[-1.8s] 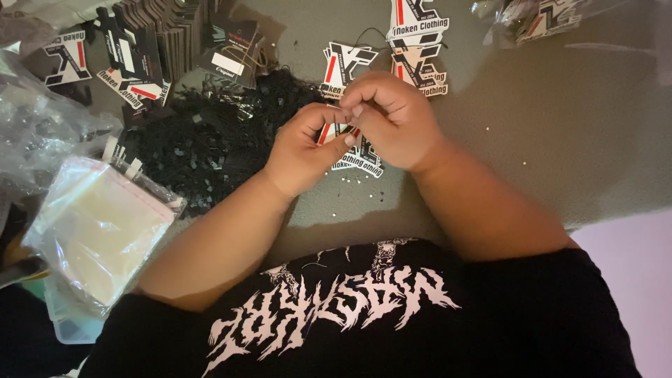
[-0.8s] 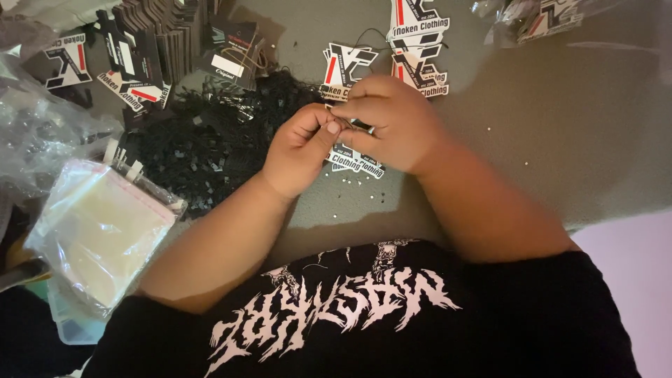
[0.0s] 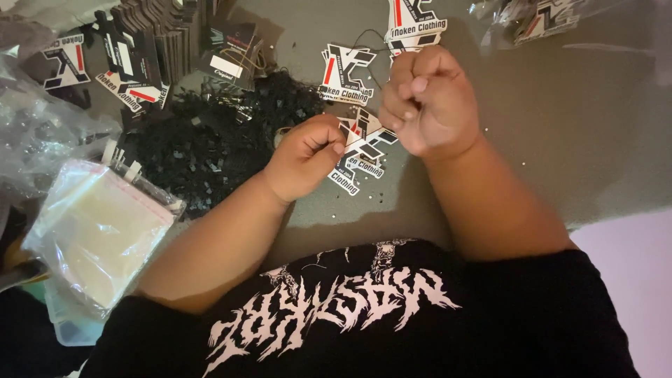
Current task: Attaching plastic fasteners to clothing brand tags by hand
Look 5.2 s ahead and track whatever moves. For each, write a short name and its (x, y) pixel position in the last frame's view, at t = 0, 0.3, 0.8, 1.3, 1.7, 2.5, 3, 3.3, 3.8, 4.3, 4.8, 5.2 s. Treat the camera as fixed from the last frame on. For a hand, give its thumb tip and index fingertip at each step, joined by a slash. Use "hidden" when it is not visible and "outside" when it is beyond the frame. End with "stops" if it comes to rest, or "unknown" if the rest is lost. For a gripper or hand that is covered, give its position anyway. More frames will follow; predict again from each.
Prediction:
white, black and red Noken Clothing tag: (344, 164) (345, 157) (343, 151) (338, 128) (333, 122) (336, 129) (335, 138) (336, 140) (337, 137) stops
black string fastener: (365, 120) (337, 138) (341, 127) (347, 105) (353, 109) (343, 111) (343, 119) (345, 120) (346, 122) (345, 116) stops
left hand: (343, 143)/(337, 156) (346, 141)/(339, 152) (339, 133)/(337, 145) (337, 127)/(317, 85) (323, 118)/(318, 114) (321, 119)/(336, 103) (325, 133)/(337, 107) (326, 135)/(337, 110) (333, 135)/(345, 110) (327, 132)/(332, 120) (329, 127)/(342, 110) (325, 125)/(335, 110)
right hand: (406, 87)/(425, 92) (345, 151)/(344, 143) (347, 139)/(349, 133) (358, 109)/(354, 104) (368, 104)/(364, 112) (351, 111)/(346, 110) (355, 115)/(350, 120) (353, 116)/(351, 122) (355, 114)/(355, 128) (355, 107)/(353, 122) (355, 106)/(350, 117) (357, 107)/(353, 114)

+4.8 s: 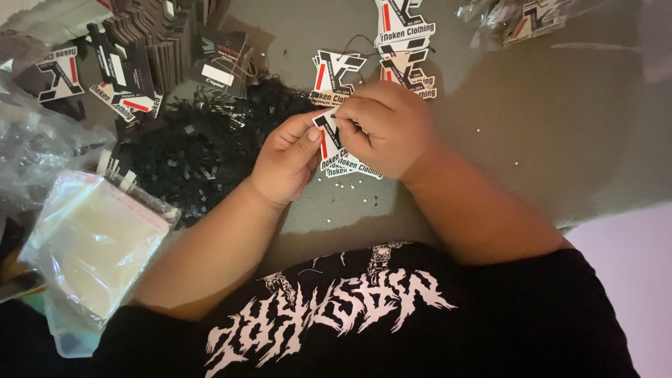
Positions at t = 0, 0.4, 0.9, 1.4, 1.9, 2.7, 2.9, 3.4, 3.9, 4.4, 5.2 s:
white, black and red Noken Clothing tag: (329, 138) (330, 138) (338, 150) (328, 151) (331, 154) (327, 146) (327, 145) (327, 145) (323, 146) (332, 149) (341, 142)
black string fastener: (337, 117) (337, 116) (355, 103) (346, 133) (347, 138) (338, 129) (330, 124) (330, 127) (331, 126) (335, 129) (338, 120)
left hand: (321, 131)/(333, 113) (317, 129)/(327, 114) (319, 132)/(334, 126) (330, 137)/(332, 138) (331, 141)/(339, 129) (330, 136)/(330, 130) (331, 132)/(331, 128) (330, 138)/(330, 132) (321, 136)/(322, 121) (335, 142)/(333, 127) (335, 138)/(327, 130)
right hand: (345, 110)/(340, 120) (347, 110)/(343, 117) (375, 85)/(367, 83) (358, 128)/(357, 128) (361, 142)/(364, 138) (352, 128)/(342, 131) (340, 125)/(329, 124) (334, 132)/(330, 130) (339, 127)/(340, 131) (331, 131)/(335, 136) (338, 126)/(335, 130)

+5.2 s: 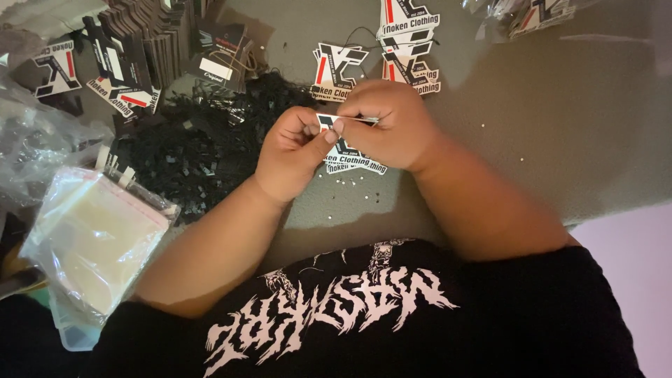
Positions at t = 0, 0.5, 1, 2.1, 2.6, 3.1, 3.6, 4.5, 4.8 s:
white, black and red Noken Clothing tag: (341, 139) (336, 146) (328, 135) (342, 69) stops
black string fastener: hidden hidden hidden hidden (312, 113) (325, 126) (351, 179) (346, 180) (343, 163)
left hand: (336, 135)/(328, 127) (326, 135)/(321, 133) (319, 125)/(318, 121) (317, 128)/(318, 113) (307, 120)/(304, 105) (319, 127)/(323, 122) (348, 176)/(356, 171) (338, 153)/(336, 159) (340, 157)/(349, 150)
right hand: (339, 123)/(335, 127) (435, 31)/(426, 38) (330, 164)/(330, 113) (350, 105)/(358, 41) (336, 132)/(334, 76) (328, 121)/(343, 120) (324, 132)/(337, 142) (392, 73)/(396, 90) (333, 161)/(333, 128)

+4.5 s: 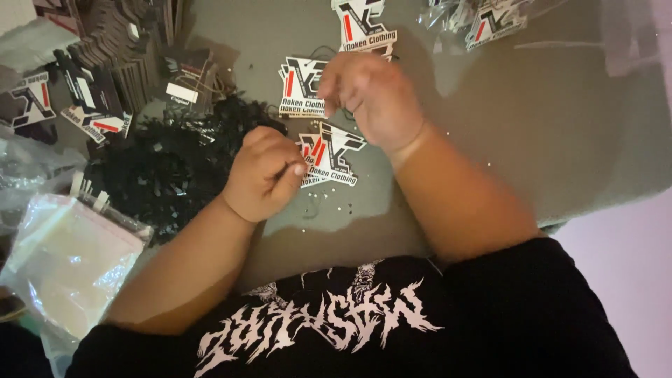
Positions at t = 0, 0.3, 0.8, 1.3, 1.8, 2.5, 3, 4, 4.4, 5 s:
white, black and red Noken Clothing tag: (336, 153) (336, 153) (336, 153) (336, 153) (336, 153) (336, 153) (336, 153) (310, 152) (309, 156) (303, 160)
black string fastener: (311, 191) (306, 175) (295, 146) (306, 157) (300, 147) (327, 100) (378, 131) (335, 130) (315, 139) (308, 137)
left hand: (300, 165)/(301, 171) (303, 169)/(311, 162) (268, 143)/(286, 142) (297, 161)/(308, 151) (290, 157)/(293, 156) (315, 196)/(321, 184) (319, 179)/(323, 156) (281, 142)/(278, 133) (283, 140)/(283, 139) (294, 150)/(284, 131)
right hand: (345, 86)/(351, 102) (294, 173)/(294, 141) (297, 144)/(325, 148) (297, 177)/(290, 140) (303, 132)/(315, 133) (329, 91)/(326, 88) (385, 125)/(379, 119) (337, 130)/(351, 123) (318, 147)/(317, 132) (324, 146)/(318, 131)

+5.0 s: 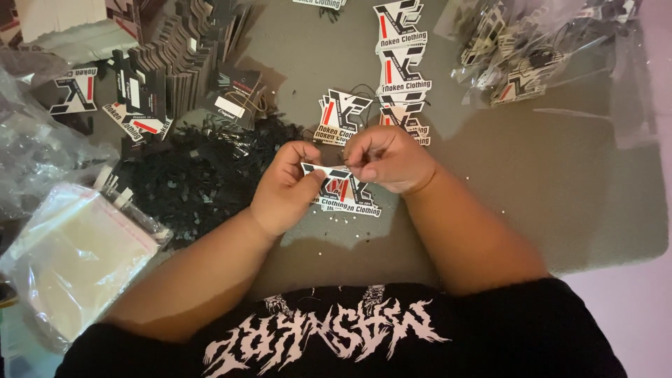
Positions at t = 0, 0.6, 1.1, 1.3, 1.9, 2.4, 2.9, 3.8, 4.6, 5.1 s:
white, black and red Noken Clothing tag: (327, 185) (330, 196) (331, 212) (328, 216) (320, 214) (318, 213) (287, 175) (327, 166) stops
black string fastener: (342, 165) (332, 167) (323, 176) (340, 172) (344, 168) (332, 174) (306, 186) (331, 156) stops
left hand: (323, 175)/(316, 156) (323, 173)/(328, 156) (341, 180)/(355, 157) (338, 180)/(347, 188) (333, 169)/(340, 177) (327, 170)/(334, 174) (269, 136)/(285, 145) (317, 161)/(318, 144) (322, 169)/(325, 145) (322, 167)/(316, 150)
right hand: (357, 175)/(352, 160) (340, 166)/(338, 159) (332, 184)/(310, 167) (375, 136)/(357, 127) (353, 166)/(351, 161) (337, 177)/(333, 170) (318, 193)/(314, 187) (339, 153)/(337, 156) (338, 153)/(333, 156) (337, 155)/(331, 155)

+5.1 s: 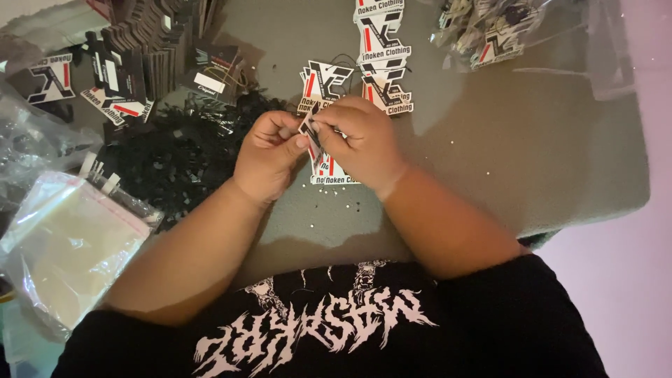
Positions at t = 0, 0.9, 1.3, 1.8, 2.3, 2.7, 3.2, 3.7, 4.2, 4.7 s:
white, black and red Noken Clothing tag: (313, 138) (307, 144) (309, 150) (314, 162) (318, 163) (312, 162) (323, 156) (316, 150) (279, 140) (301, 140)
black string fastener: (313, 122) (311, 118) (307, 131) (309, 136) (315, 138) (318, 135) (313, 132) (326, 125) (284, 113) (309, 115)
left hand: (307, 139)/(301, 123) (306, 136)/(302, 126) (312, 137)/(310, 130) (312, 145)/(309, 140) (317, 150)/(311, 143) (304, 149)/(308, 146) (310, 143)/(309, 143) (309, 135)/(311, 131) (270, 129)/(274, 123) (291, 129)/(293, 126)
right hand: (320, 122)/(314, 121) (325, 127)/(314, 121) (320, 138)/(308, 129) (313, 141)/(307, 138) (316, 144)/(321, 149) (320, 130)/(317, 132) (323, 129)/(309, 128) (332, 126)/(323, 121) (388, 85)/(395, 92) (403, 94)/(398, 111)

